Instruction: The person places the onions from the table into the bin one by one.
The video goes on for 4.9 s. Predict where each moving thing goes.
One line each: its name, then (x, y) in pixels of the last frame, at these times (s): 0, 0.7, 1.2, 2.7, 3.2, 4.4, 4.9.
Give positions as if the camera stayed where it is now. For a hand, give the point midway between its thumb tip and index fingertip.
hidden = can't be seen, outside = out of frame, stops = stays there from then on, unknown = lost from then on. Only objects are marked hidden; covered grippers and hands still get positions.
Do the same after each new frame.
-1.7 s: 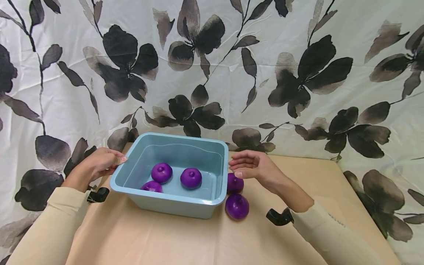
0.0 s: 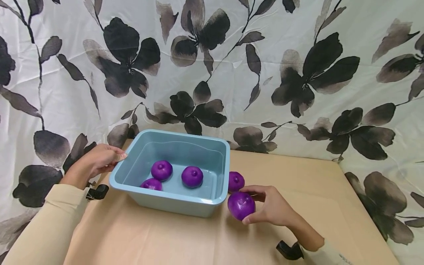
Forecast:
purple onion: (241, 205) (232, 189) (212, 181) (173, 172) (169, 173) (171, 186) (176, 186)
right hand: (246, 207) (236, 190) (218, 181) (177, 173) (174, 174) (171, 181) (187, 157)

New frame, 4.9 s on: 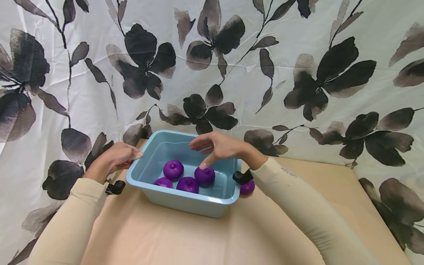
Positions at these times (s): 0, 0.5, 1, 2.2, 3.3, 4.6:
purple onion: (246, 187) (246, 187) (246, 187) (248, 185) (262, 180) (235, 177)
right hand: (200, 157) (240, 154) (257, 169) (246, 185) (261, 180) (238, 175)

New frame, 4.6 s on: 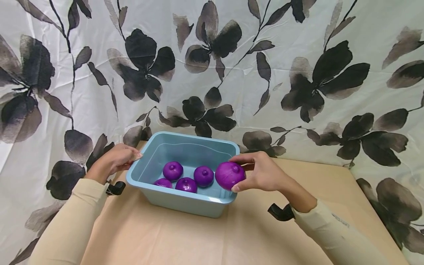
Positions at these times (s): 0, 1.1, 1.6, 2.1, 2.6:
purple onion: (230, 176) (211, 172) (213, 176) (212, 181) (209, 183)
right hand: (235, 176) (216, 172) (217, 175) (215, 182) (213, 183)

